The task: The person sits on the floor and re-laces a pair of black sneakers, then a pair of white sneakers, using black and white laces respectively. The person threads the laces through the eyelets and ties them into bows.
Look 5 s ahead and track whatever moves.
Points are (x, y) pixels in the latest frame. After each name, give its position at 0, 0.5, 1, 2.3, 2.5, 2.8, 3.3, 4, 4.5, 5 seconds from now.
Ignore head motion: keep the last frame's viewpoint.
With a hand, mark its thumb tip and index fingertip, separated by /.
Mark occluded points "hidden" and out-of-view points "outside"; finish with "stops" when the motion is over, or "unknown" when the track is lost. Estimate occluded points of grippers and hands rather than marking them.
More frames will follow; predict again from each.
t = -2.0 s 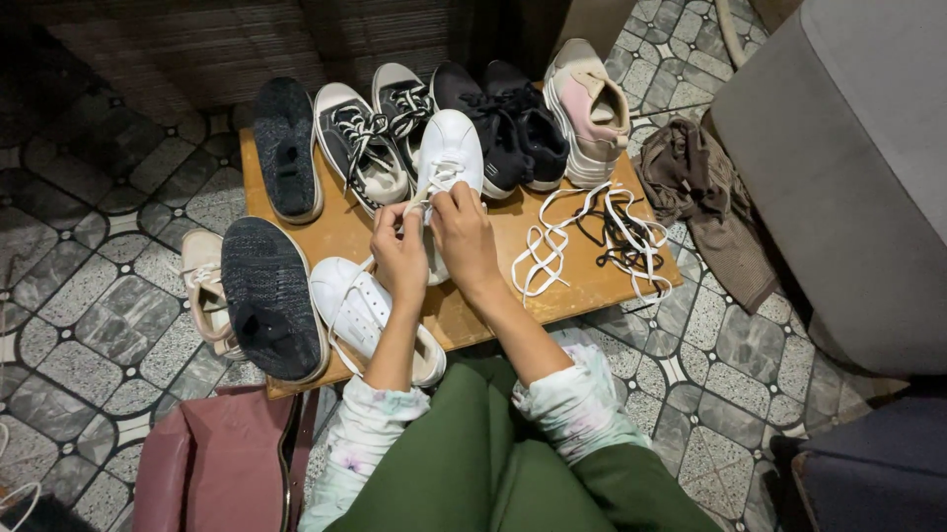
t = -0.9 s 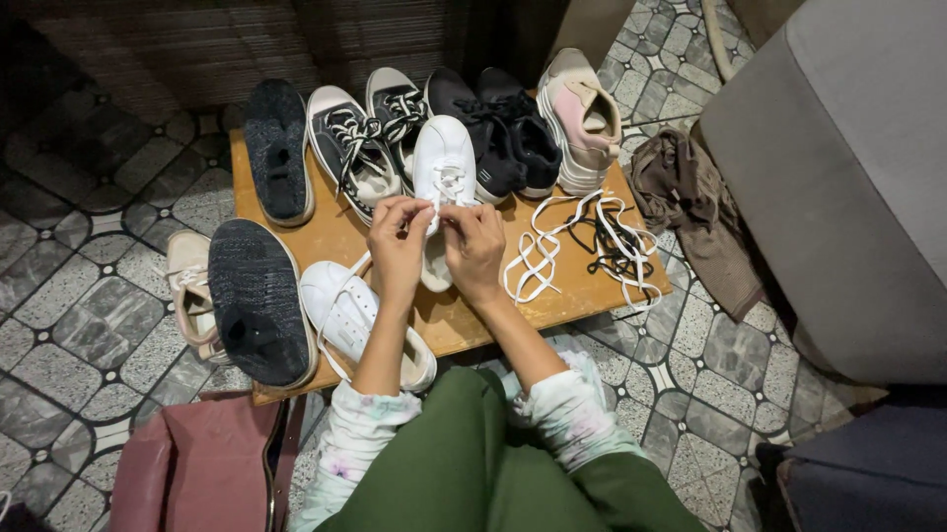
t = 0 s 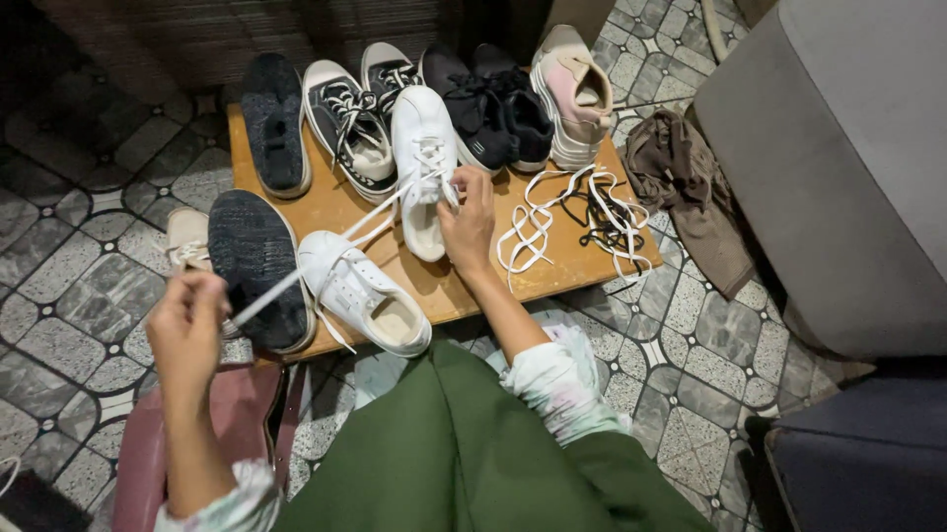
white shoelace: (388, 204) (399, 196) (388, 181) (361, 183) (344, 189) (357, 193) (421, 160) stops
left hand: (212, 288)/(221, 290) (339, 259)/(333, 251) (236, 250)/(229, 239) (119, 266)/(122, 253) (45, 296)/(37, 281) (94, 271)/(91, 249) (432, 178)/(429, 171) (430, 188)/(428, 181) stops

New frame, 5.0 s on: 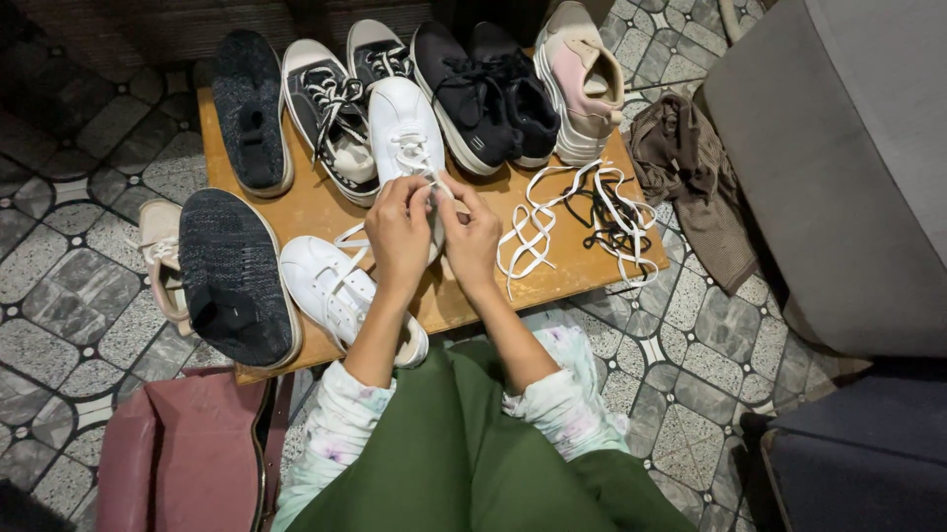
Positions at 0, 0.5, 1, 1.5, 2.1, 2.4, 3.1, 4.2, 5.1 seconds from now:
white sneaker: (408, 160) (414, 164) (414, 166) (414, 172) (418, 179) (419, 182) stops
white shoelace: (419, 164) (420, 164) (419, 164) (468, 174) (475, 183) (438, 210) (420, 182) (407, 199) (401, 216)
left hand: (421, 186)/(422, 183) (421, 190)/(423, 184) (423, 195)/(426, 182) (392, 228)/(368, 160) (397, 219)/(379, 180) (407, 225)/(391, 199) (402, 217)/(398, 204) (309, 199)/(316, 199) (346, 327)/(356, 307)
right hand: (442, 197)/(443, 179) (430, 207)/(442, 183) (446, 184)/(444, 182) (660, 165)/(653, 168) (713, 170)/(736, 158) (496, 194)/(491, 186) (423, 215)/(427, 202) (448, 214)/(464, 194) (445, 221)/(457, 197)

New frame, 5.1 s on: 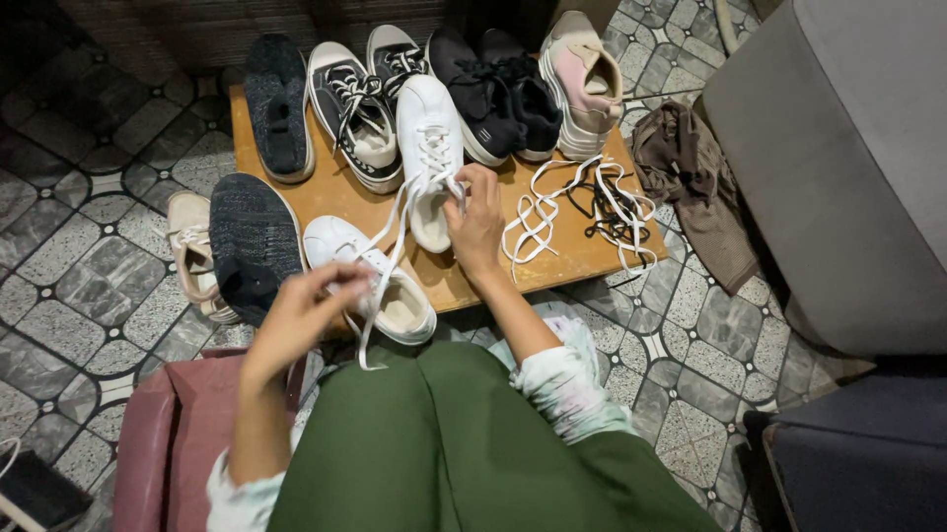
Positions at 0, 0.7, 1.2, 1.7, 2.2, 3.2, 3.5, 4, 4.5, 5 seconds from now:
white sneaker: (432, 163) (430, 160) (421, 159) (419, 163) (421, 159) (418, 147) (425, 142) (425, 142) (423, 163) (427, 172)
white shoelace: (410, 189) (397, 176) (387, 184) (404, 180) (425, 160) (422, 152) (426, 150) (426, 153) (459, 184) (459, 186)
left hand: (357, 289)/(367, 274) (217, 225)/(226, 217) (197, 270)/(207, 242) (360, 221)/(374, 198) (407, 208)/(427, 179) (429, 188)/(417, 178) (425, 187)/(417, 179) (423, 189)/(418, 158) (412, 203)/(390, 158) (406, 218)/(394, 173)
right hand: (450, 199)/(461, 175) (449, 198)/(459, 172) (445, 188)/(457, 167) (441, 195)/(452, 175) (442, 196)/(449, 178) (443, 195)/(447, 175) (440, 195)/(446, 178) (443, 186)/(441, 181) (630, 134)/(629, 129) (649, 151)/(653, 138)

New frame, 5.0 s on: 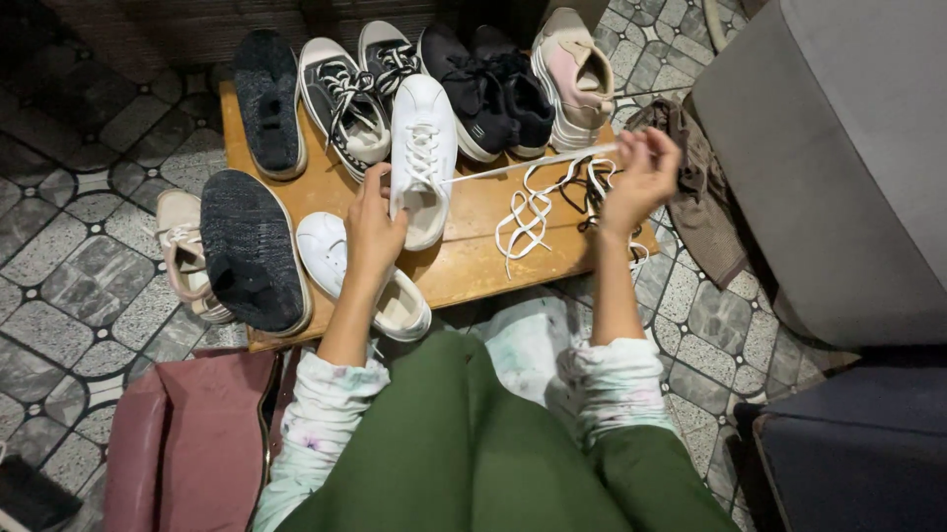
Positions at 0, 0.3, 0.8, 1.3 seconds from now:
white shoelace: (454, 179) (425, 176) (427, 177) (427, 165)
left hand: (401, 211)/(389, 166) (397, 200)/(387, 182) (347, 196)/(362, 201) (416, 191)/(424, 169)
right hand: (641, 140)/(645, 128) (542, 178)/(536, 167) (511, 218)/(511, 220) (433, 208)/(428, 202)

